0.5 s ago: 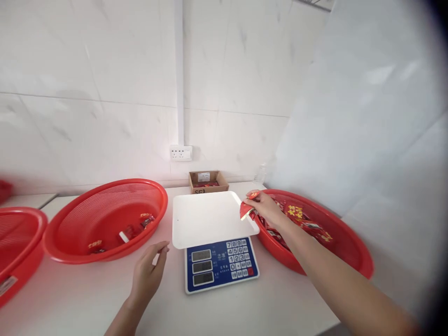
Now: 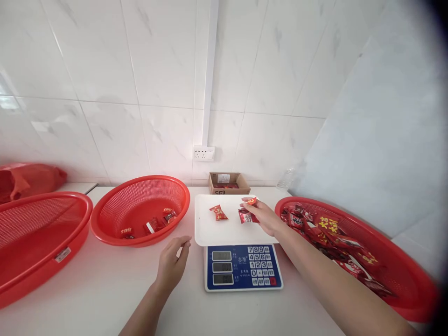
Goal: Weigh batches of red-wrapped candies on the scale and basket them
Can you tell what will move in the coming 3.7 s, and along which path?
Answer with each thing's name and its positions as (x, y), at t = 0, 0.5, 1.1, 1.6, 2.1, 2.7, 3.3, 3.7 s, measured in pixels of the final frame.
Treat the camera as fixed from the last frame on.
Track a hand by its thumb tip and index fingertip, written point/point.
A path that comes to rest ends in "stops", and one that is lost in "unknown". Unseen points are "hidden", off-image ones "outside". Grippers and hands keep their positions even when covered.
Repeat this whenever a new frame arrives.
handful of small red and orange candies: (246, 212) (239, 228) (224, 214) (235, 218) stops
handful of dark red candies: hidden hidden hidden hidden hidden (302, 242) (267, 221) (246, 220)
right hand: (244, 202)/(241, 199) (240, 215)/(239, 206) (219, 221)/(221, 215) (306, 246)/(308, 241) unknown

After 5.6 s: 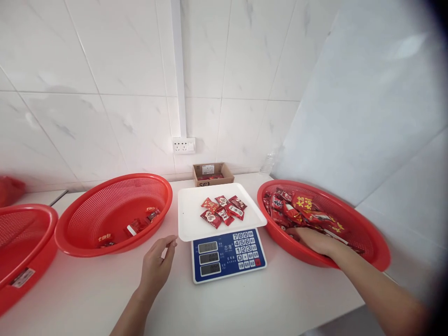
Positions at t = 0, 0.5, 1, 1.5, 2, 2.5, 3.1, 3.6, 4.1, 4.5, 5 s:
red candy packet: hidden hidden hidden (289, 212) (278, 200) (225, 207) (221, 210) stops
left hand: (173, 244)/(176, 239) (175, 244)/(176, 239) (175, 243)/(175, 238) (175, 244)/(175, 238) (174, 243)/(176, 239) (172, 243)/(175, 238) (171, 243)/(176, 239) (172, 244)/(176, 239) (191, 241)/(194, 236) (217, 228)/(211, 219) (186, 225)/(183, 216)
right hand: (286, 229)/(289, 243) (291, 233)/(291, 239) (293, 212)/(294, 211) (286, 217)/(287, 213) (275, 207)/(275, 208) (228, 212)/(227, 198) (236, 214)/(235, 196) (286, 234)/(284, 233) stops

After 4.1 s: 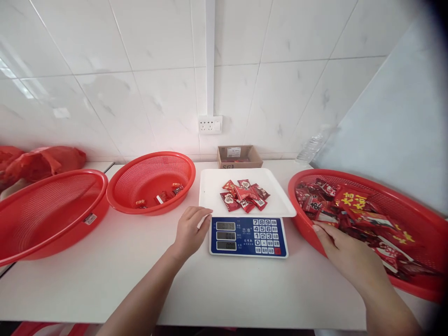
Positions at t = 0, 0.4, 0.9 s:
left hand: (209, 216)/(212, 212) (237, 209)/(231, 200) (206, 201)/(203, 193)

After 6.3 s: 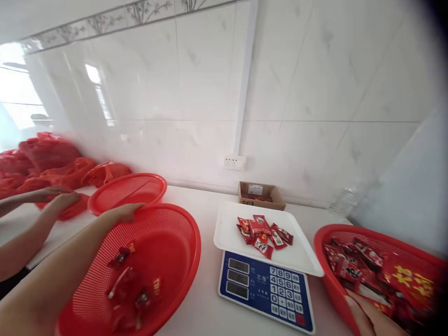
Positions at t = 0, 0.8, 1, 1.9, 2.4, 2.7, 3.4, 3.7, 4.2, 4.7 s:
red plastic basket: (137, 271) (89, 242) stops
red plastic basket: (127, 193) (161, 192) (170, 196) (191, 199) stops
handful of dark red candies: (280, 237) (280, 237) (280, 237) (280, 237) (280, 237) (280, 237) (280, 237) (280, 237) (284, 235) (198, 205)
handful of red-wrapped candies: hidden hidden hidden (257, 221) (194, 190) (182, 208) stops
red and white candy packet: hidden hidden hidden hidden (261, 221) (261, 221) (259, 218) (233, 211) (200, 201) (200, 201)
left hand: (133, 217)/(145, 205) (178, 207)/(174, 200) (197, 213)/(191, 204) (261, 229)/(261, 212) (197, 193)/(195, 180) (236, 229)/(236, 208) (263, 219)/(260, 219) (225, 197)/(218, 192) (281, 245)/(293, 246) (202, 205)/(203, 199)

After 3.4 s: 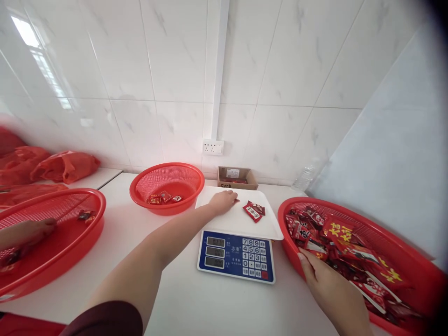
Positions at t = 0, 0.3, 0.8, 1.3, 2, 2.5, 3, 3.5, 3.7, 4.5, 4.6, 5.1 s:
handful of dark red candies: (253, 212) (253, 212) (255, 211) (177, 192) (177, 197) stops
red and white candy packet: (234, 199) (211, 194) (178, 188) stops
pair of red candy packets: hidden hidden hidden hidden hidden hidden (339, 241) (278, 202) (257, 195) (230, 201) stops
left hand: (237, 199)/(235, 200) (202, 182)/(196, 178) (251, 220)/(261, 219) (180, 192)/(180, 186) (168, 215)/(172, 209) (173, 216)/(175, 213) (175, 217)/(177, 215) (175, 216)/(176, 214) (172, 215)/(174, 214) (176, 217)/(177, 215) stops
right hand: (301, 253)/(297, 250) (301, 253)/(297, 249) (301, 254)/(299, 252) (295, 246)/(295, 235) (263, 207)/(259, 201) (297, 243)/(293, 222) (334, 246)/(338, 234) (272, 193)/(278, 196) (246, 190)/(255, 190) (339, 253)/(344, 244) (341, 257)/(341, 246) (339, 270)/(341, 250)

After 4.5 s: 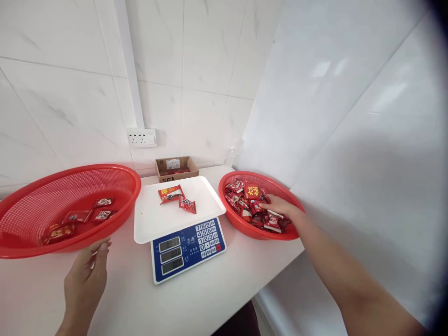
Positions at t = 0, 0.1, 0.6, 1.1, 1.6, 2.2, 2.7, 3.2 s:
bunch of red packets with yellow lettering: hidden hidden (267, 204) (279, 196) (216, 187) (186, 202) (174, 207) (178, 214)
left hand: (105, 246)/(107, 242) (106, 246)/(108, 242) (107, 245)/(109, 241) (109, 245)/(111, 242) (106, 246)/(110, 241) (107, 246)/(112, 241) (107, 245)/(112, 241) (111, 246)/(116, 242)
right hand: (259, 207)/(260, 199) (260, 209)/(259, 202) (260, 219)/(259, 204) (271, 190)/(270, 185) (211, 191)/(207, 187) (164, 181)/(164, 186) (164, 192)/(160, 186) (179, 221)/(172, 205)

